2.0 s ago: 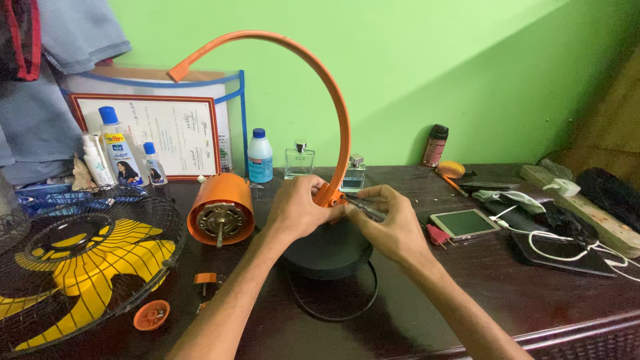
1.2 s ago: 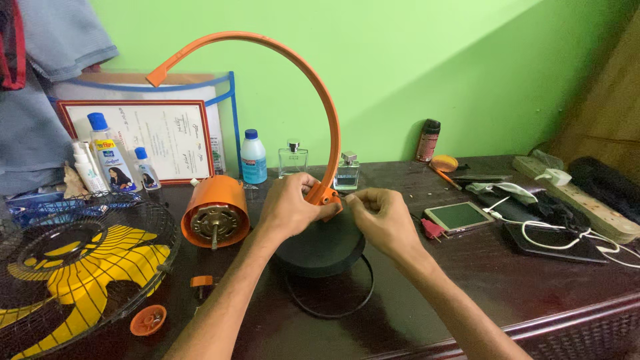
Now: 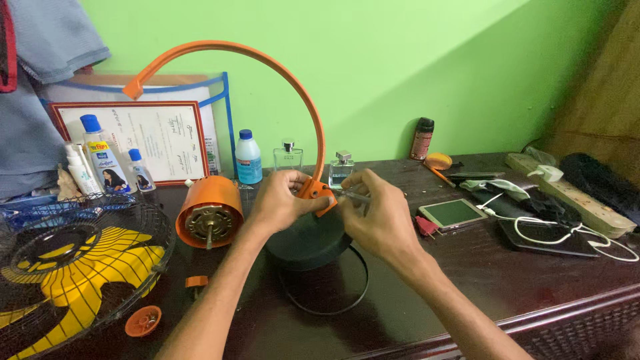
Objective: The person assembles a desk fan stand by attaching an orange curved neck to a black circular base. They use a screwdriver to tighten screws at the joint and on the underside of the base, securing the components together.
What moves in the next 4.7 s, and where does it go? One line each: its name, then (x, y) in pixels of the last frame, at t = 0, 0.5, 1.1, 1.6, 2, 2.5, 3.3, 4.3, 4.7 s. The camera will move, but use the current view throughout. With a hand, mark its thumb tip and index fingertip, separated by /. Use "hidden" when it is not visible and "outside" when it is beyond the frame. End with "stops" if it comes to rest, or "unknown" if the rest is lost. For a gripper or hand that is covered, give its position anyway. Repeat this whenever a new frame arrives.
fan stand with orange curved neck and black round base: (316, 193) (316, 193) (315, 191) (313, 190) (314, 191) (314, 196) (309, 207) stops
small screwdriver with grey translucent handle: (353, 196) (350, 192) (348, 188) (346, 193) (349, 195) (315, 238) (323, 241) (344, 223) (338, 223)
left hand: (332, 202)/(317, 191) (329, 204)/(315, 192) (328, 200)/(315, 190) (327, 202)/(314, 189) (330, 202)/(312, 188) (330, 207)/(307, 189) (317, 225)/(306, 199) (310, 224)/(310, 198) (309, 222)/(310, 198)
right hand: (342, 199)/(347, 181) (345, 195)/(340, 185) (335, 190)/(342, 171) (345, 196)/(342, 177) (343, 194)/(344, 180) (335, 213)/(336, 207) (316, 231)/(344, 213) (350, 231)/(353, 232) (341, 226)/(333, 237)

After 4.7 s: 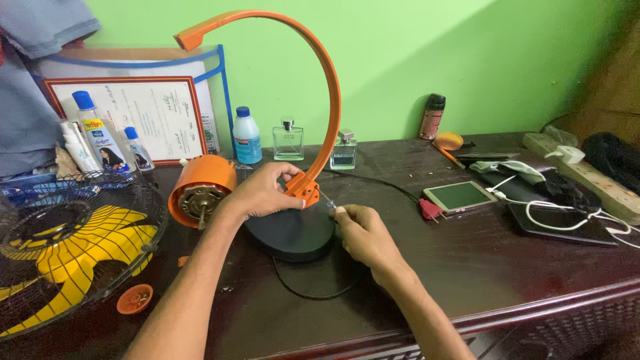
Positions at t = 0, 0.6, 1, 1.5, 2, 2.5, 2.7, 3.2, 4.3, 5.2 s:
fan stand with orange curved neck and black round base: (304, 189) (304, 187) (308, 182) (305, 174) (304, 175) (304, 178) (304, 177) (303, 178) (306, 181) (307, 184)
small screwdriver with grey translucent handle: (333, 206) (336, 208) (340, 209) (347, 194) (332, 192) (326, 194) (326, 191) (326, 194) (329, 197) (340, 203)
left hand: (303, 205)/(305, 180) (304, 204)/(305, 181) (306, 189)/(306, 176) (302, 180)/(302, 163) (302, 182)/(306, 168) (303, 185)/(305, 169) (302, 185)/(305, 170) (304, 184)/(305, 170) (307, 187)/(307, 170) (311, 195)/(307, 174)
right hand: (336, 209)/(328, 220) (337, 209)/(338, 211) (350, 211)/(350, 211) (341, 195)/(345, 188) (329, 195)/(335, 197) (330, 194)/(340, 204) (333, 192)/(341, 201) (330, 191)/(338, 186) (336, 194)/(341, 183) (331, 197)/(346, 178)

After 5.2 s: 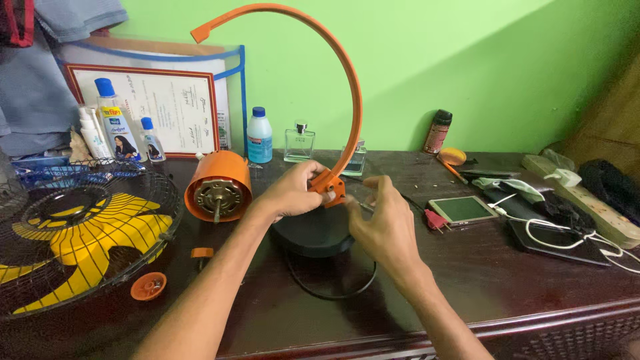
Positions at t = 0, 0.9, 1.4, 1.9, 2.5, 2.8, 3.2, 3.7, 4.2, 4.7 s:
small screwdriver with grey translucent handle: (364, 206) (360, 202) (368, 197) (362, 190) (362, 186) (356, 199) (363, 198) (363, 199) (368, 194) (372, 196)
left hand: (333, 197)/(328, 177) (334, 196)/(328, 179) (334, 190)/(327, 172) (336, 185)/(328, 170) (337, 182)/(326, 167) (336, 188)/(329, 171) (336, 186)/(328, 170) (339, 190)/(328, 171) stops
right hand: (355, 200)/(371, 183) (353, 199)/(368, 186) (357, 195)/(377, 180) (368, 184)/(379, 177) (370, 192)/(368, 180) (369, 212)/(358, 199) (371, 198)/(358, 190) (369, 203)/(373, 197) (378, 198)/(379, 191) (378, 193)/(381, 205)

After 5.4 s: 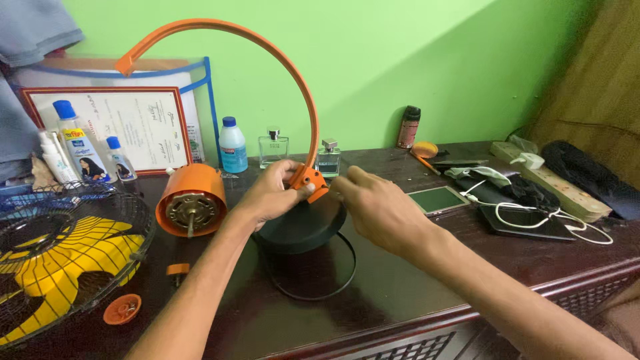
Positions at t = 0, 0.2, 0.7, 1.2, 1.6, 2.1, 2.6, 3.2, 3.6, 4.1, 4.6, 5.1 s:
fan stand with orange curved neck and black round base: (310, 182) (310, 182) (308, 179) (310, 179) (306, 171) (319, 169) (323, 171) (317, 166) (312, 160) stops
small screwdriver with grey translucent handle: (335, 187) (340, 187) (333, 182) (339, 184) (336, 172) (347, 170) (350, 176) (365, 166) (358, 152) (340, 158) (337, 161) (334, 165)
left hand: (314, 187)/(308, 171) (313, 186)/(307, 171) (313, 184)/(304, 167) (314, 184)/(301, 167) (309, 174)/(300, 159) (322, 175)/(305, 156) (329, 177)/(313, 154) (320, 169)/(307, 150) (314, 163)/(305, 147) (316, 165)/(304, 147) (314, 166)/(305, 148) (313, 169)/(298, 148)
right hand: (351, 202)/(341, 190) (347, 188)/(352, 189) (350, 197)/(344, 188) (344, 176)/(358, 191) (356, 186)/(346, 173) (352, 168)/(374, 187) (363, 186)/(363, 180) (360, 173)/(372, 170) (372, 164)/(372, 148) (363, 168)/(351, 156) (374, 184)/(341, 154) (358, 174)/(342, 157)

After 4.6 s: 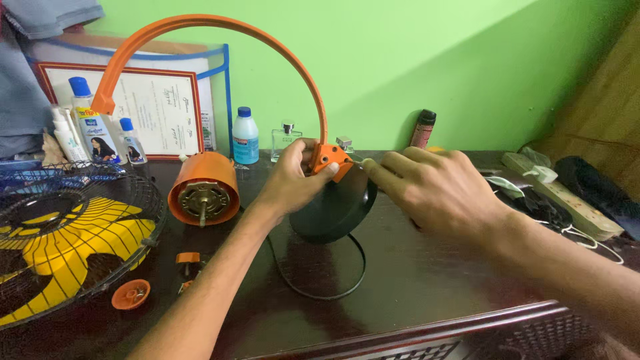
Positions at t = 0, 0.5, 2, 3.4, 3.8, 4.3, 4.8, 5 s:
fan stand with orange curved neck and black round base: (331, 161) (328, 163) (330, 163) (331, 163) (329, 163) (330, 168) (328, 180) (325, 186)
small screwdriver with grey translucent handle: (362, 164) (356, 168) (365, 168) (368, 168) (378, 172) (363, 173) (362, 191) (354, 197)
left hand: (335, 166)/(325, 146) (332, 169)/(317, 146) (338, 167)/(321, 143) (342, 166)/(321, 144) (340, 168)/(321, 147) (342, 173)/(325, 153) (335, 188)/(320, 173) (333, 194)/(316, 181)
right hand: (400, 191)/(367, 156) (381, 179)/(367, 159) (374, 157)/(376, 174) (370, 160)/(380, 180) (369, 178)/(379, 171) (368, 176)/(380, 183) (363, 191)/(371, 194) (351, 194)/(361, 198)

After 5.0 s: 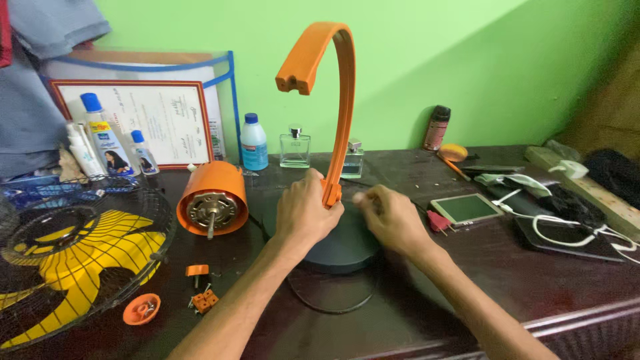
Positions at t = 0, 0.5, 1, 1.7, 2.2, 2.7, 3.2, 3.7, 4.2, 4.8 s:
fan stand with orange curved neck and black round base: (331, 192) (330, 193) (331, 195) (329, 193) (332, 192) (334, 191) (329, 166) (337, 166) (355, 172) (362, 196)
small screwdriver with grey translucent handle: (362, 202) (359, 205) (361, 206) (368, 206) (375, 206) (375, 203) (363, 166) (394, 154) (383, 133) (403, 170)
left hand: (339, 201)/(321, 187) (338, 211)/(318, 183) (338, 212)/(318, 183) (340, 210)/(319, 185) (341, 210)/(321, 185) (341, 210)/(326, 184) (335, 178)/(323, 157) (340, 176)/(333, 150) (352, 183)/(363, 159) (366, 212)/(365, 175)
right hand: (359, 199)/(370, 202) (363, 199)/(370, 214) (359, 202)/(367, 208) (362, 208)/(369, 202) (364, 206)/(371, 200) (365, 199)/(373, 199) (371, 165)/(382, 166) (400, 155)/(411, 165) (363, 157)/(368, 160) (376, 189)/(377, 181)

